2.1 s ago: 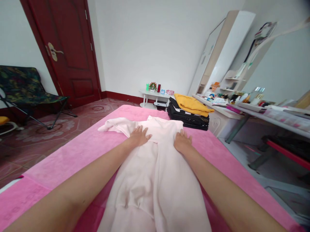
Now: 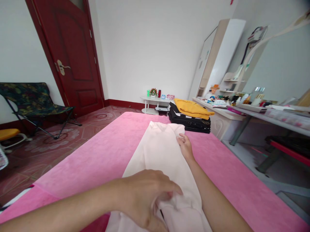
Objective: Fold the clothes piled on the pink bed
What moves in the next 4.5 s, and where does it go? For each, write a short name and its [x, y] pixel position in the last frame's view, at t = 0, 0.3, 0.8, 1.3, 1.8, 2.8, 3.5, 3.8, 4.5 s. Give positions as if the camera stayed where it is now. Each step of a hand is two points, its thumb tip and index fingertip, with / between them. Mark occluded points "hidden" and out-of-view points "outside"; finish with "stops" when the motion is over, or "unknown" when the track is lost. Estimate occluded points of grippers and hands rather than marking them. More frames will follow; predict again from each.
pale pink sweatshirt with blue smiley print: [162, 162] [162, 165] [165, 165] [163, 173] [169, 166] [162, 161] [164, 173] [160, 175] [162, 170]
left hand: outside/[182, 205] outside/[177, 220] outside [177, 144]/[175, 140] [176, 151]/[173, 137] [177, 150]/[176, 141] [166, 140]/[163, 130] [168, 158]/[169, 143] [109, 226]/[139, 192]
right hand: [176, 138]/[179, 134] [177, 141]/[177, 135] [180, 143]/[178, 138] [182, 139]/[182, 137] [180, 127]/[179, 125] [173, 125]/[173, 126] [168, 137]/[168, 133] [172, 150]/[170, 142] unknown

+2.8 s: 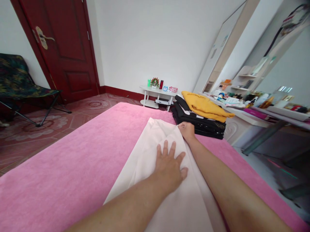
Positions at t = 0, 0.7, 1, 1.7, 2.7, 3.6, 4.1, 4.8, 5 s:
pale pink sweatshirt with blue smiley print: [162, 177] [164, 198] [159, 209] outside [174, 148] [171, 147] [170, 148] [173, 162] [173, 164]
left hand: [188, 168]/[185, 152] [171, 150]/[168, 135] [176, 186]/[177, 158] unknown
right hand: [180, 126]/[179, 127] [172, 144]/[172, 136] [180, 167]/[176, 152] unknown

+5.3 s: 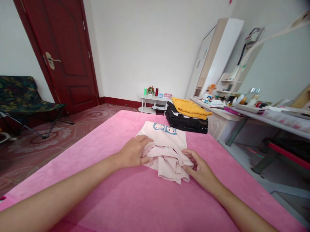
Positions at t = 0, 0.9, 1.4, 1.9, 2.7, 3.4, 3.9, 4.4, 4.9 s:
pale pink sweatshirt with blue smiley print: [165, 147] [162, 143] [157, 145] [161, 143] [157, 146] [157, 146] [156, 146] [162, 141] [157, 145]
left hand: [149, 159]/[153, 144] [155, 157]/[158, 149] [155, 140]/[155, 140] unknown
right hand: [185, 166]/[183, 153] [159, 172]/[162, 170] [163, 147]/[162, 150] [143, 178]/[145, 156] [167, 150]/[163, 149] [159, 158]/[161, 145] [147, 175]/[143, 163] [153, 146]/[154, 136] [148, 172]/[145, 175]

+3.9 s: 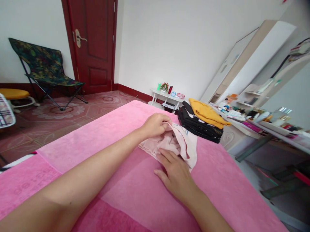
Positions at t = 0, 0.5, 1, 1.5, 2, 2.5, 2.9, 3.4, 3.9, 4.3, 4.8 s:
pale pink sweatshirt with blue smiley print: [173, 142] [179, 139] [173, 141] [172, 143] [173, 144] [170, 146] [171, 145] [171, 144] [196, 143] [188, 148] [229, 150]
left hand: [165, 125]/[171, 126] [167, 127]/[175, 127] [157, 133]/[159, 138] [155, 131]/[162, 133] unknown
right hand: [159, 167]/[156, 155] [168, 142]/[170, 132] [164, 165]/[160, 167] [198, 159]/[189, 151] [193, 141]/[191, 134] [173, 137]/[176, 133] [180, 150]/[185, 144] [187, 149]/[197, 144] [198, 147]/[194, 141] [193, 149]/[192, 143] [232, 150]/[233, 146]

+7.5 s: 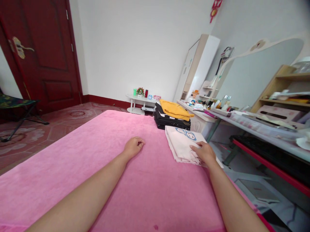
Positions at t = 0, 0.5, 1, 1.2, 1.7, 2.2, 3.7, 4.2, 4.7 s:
pale pink sweatshirt with blue smiley print: [188, 145] [186, 145] [173, 143] [151, 140] [136, 158] [143, 111] [135, 166] [129, 171] [136, 163]
left hand: [142, 143]/[145, 143] [154, 144]/[155, 142] [149, 136]/[150, 127] [110, 120]/[112, 112] [100, 132]/[99, 125] [89, 109]/[89, 104] [109, 158]/[114, 153] [121, 120]/[121, 113] [72, 224]/[89, 203]
right hand: [191, 145]/[196, 144] [192, 139]/[194, 143] [184, 127]/[181, 128] [190, 133]/[190, 133] [165, 155]/[162, 150] [192, 125]/[194, 125] unknown

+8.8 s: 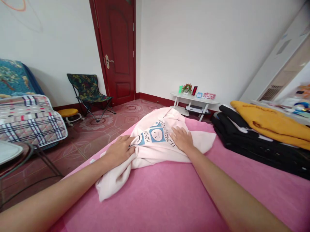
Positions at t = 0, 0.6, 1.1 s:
pale pink sweatshirt with blue smiley print: [155, 140] [156, 143] [148, 141]
left hand: [135, 147]/[137, 139] [142, 153]/[145, 136] [146, 158]/[148, 143]
right hand: [170, 131]/[173, 126] [187, 132]/[187, 128] [159, 131]/[162, 125]

